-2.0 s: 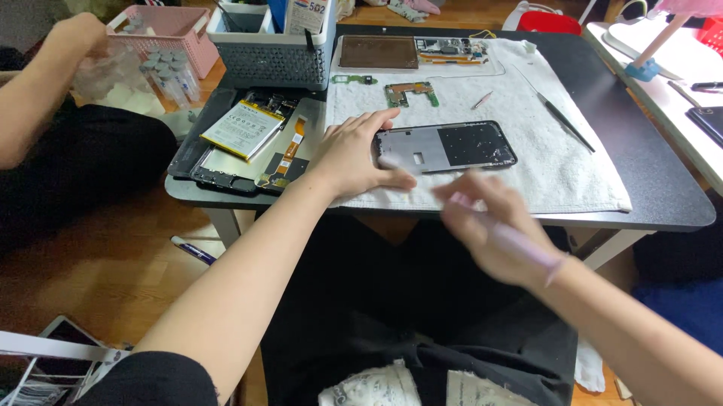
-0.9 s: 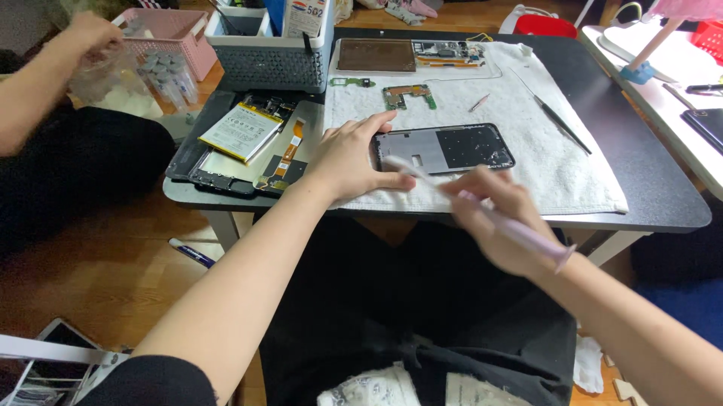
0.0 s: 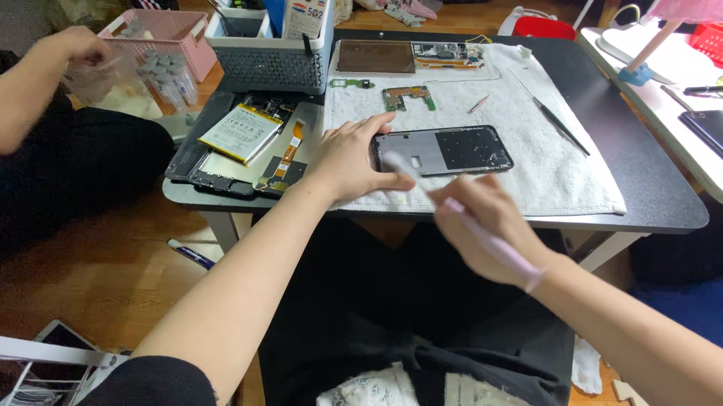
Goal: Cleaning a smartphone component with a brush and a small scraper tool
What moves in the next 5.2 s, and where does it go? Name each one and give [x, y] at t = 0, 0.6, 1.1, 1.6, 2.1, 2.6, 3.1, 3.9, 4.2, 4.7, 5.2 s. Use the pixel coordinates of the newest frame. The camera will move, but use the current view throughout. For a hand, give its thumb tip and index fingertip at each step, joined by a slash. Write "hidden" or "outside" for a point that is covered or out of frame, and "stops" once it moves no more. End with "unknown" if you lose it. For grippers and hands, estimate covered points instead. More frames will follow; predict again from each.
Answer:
pink and white toothbrush: [461, 212] [452, 171] [446, 178] [459, 175] [440, 191] [445, 177] [453, 174] [470, 171] [473, 178] [465, 195] [466, 188]
right hand: [448, 197]/[441, 188] [431, 172]/[425, 165] [436, 177]/[431, 166] [443, 177]/[437, 166] [431, 188]/[424, 179] [434, 177]/[424, 168] [436, 176]/[430, 166] [448, 176]/[442, 169] [450, 185]/[442, 175] [450, 192]/[440, 185] [453, 185]/[445, 176]

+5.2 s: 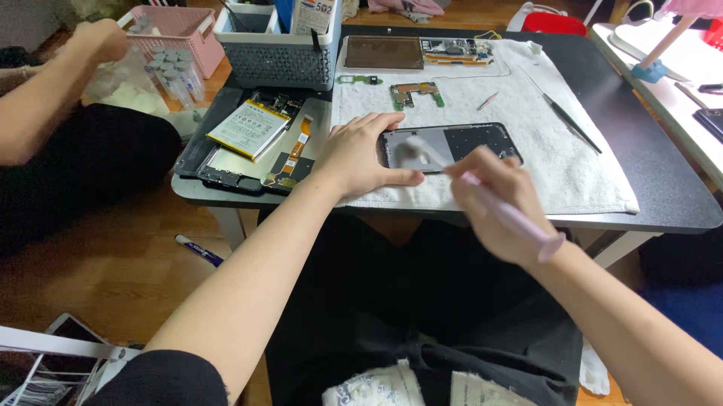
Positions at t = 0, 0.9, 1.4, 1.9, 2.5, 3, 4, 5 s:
pink and white toothbrush: [476, 184] [461, 189] [473, 178] [484, 178] [475, 212] [487, 220] [505, 182] [485, 179]
right hand: [462, 181]/[454, 172] [444, 189]/[436, 180] [454, 177]/[447, 170] [453, 190]/[443, 183] [462, 203]/[455, 194] [474, 214]/[469, 198] [480, 183]/[477, 176] [485, 161]/[476, 157]

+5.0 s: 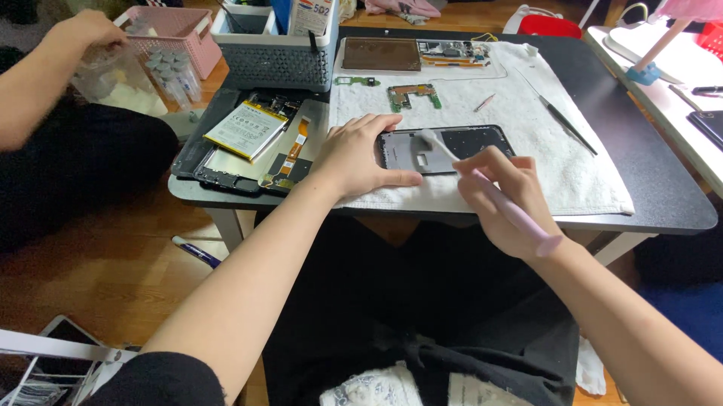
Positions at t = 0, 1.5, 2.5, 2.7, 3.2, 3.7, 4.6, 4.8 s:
pink and white toothbrush: [481, 180] [496, 186] [481, 179] [497, 164] [487, 180] [483, 184] [490, 182] [501, 169]
right hand: [480, 163]/[472, 159] [479, 173]/[470, 169] [465, 168]/[459, 161] [477, 158]/[471, 153] [469, 172]/[463, 165] [474, 174]/[469, 168] [475, 169]/[469, 165] [486, 166]/[479, 158]

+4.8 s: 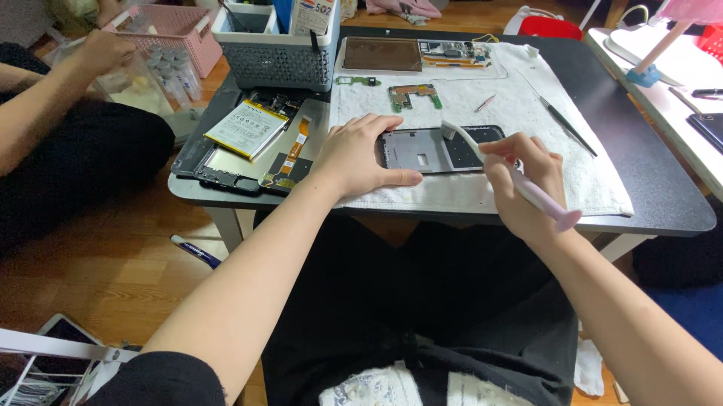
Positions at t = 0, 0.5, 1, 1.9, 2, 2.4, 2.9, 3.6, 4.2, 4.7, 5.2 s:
pink and white toothbrush: [503, 168] [493, 177] [461, 179] [484, 195] [500, 174] [488, 197] [508, 190] [492, 221] [506, 222] [493, 231] [500, 217]
right hand: [488, 165]/[480, 157] [471, 167]/[465, 161] [451, 172]/[446, 163] [466, 187]/[461, 174] [482, 171]/[476, 161] [473, 186]/[469, 177] [490, 189]/[489, 178] [480, 215]/[474, 204] [482, 223]/[479, 211] [476, 225]/[472, 215] [484, 207]/[483, 197]

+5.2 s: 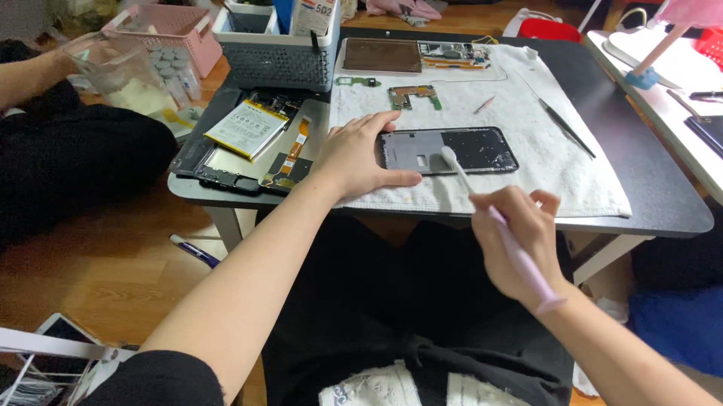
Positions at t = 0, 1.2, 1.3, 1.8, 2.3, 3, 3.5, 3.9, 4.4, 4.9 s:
pink and white toothbrush: [497, 218] [519, 175] [526, 172] [531, 190] [543, 203] [542, 229] [541, 229] [551, 206] [549, 185] [535, 171]
right hand: [482, 208]/[480, 198] [497, 173]/[491, 167] [503, 174]/[498, 167] [507, 189]/[505, 178] [523, 205]/[515, 200] [537, 224]/[528, 221] [532, 223]/[525, 221] [539, 201]/[530, 195] [533, 180]/[527, 177] [518, 167]/[512, 166]

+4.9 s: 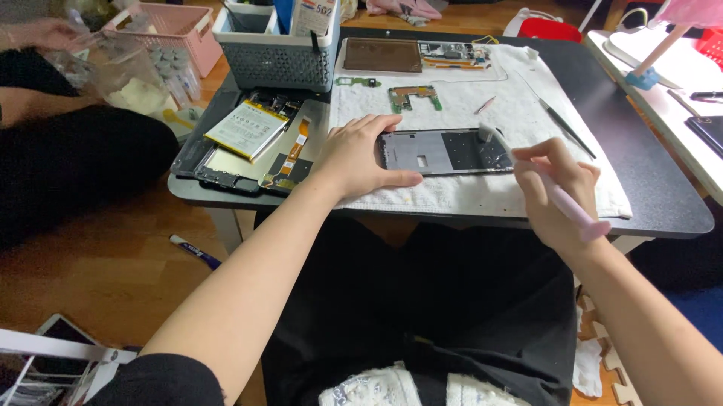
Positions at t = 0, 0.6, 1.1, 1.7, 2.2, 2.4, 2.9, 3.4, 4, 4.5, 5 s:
pink and white toothbrush: [538, 173] [555, 177] [564, 208] [546, 226] [529, 201] [512, 197] [497, 180] [499, 180] [523, 219] [446, 217] [427, 178]
right hand: [521, 168]/[515, 168] [539, 177]/[529, 171] [548, 203]/[540, 199] [531, 218]/[524, 209] [504, 198]/[503, 185] [493, 188]/[493, 177] [478, 176]/[482, 166] [475, 179]/[473, 168] [505, 207]/[498, 205] [426, 210]/[418, 200] [411, 174]/[408, 165]

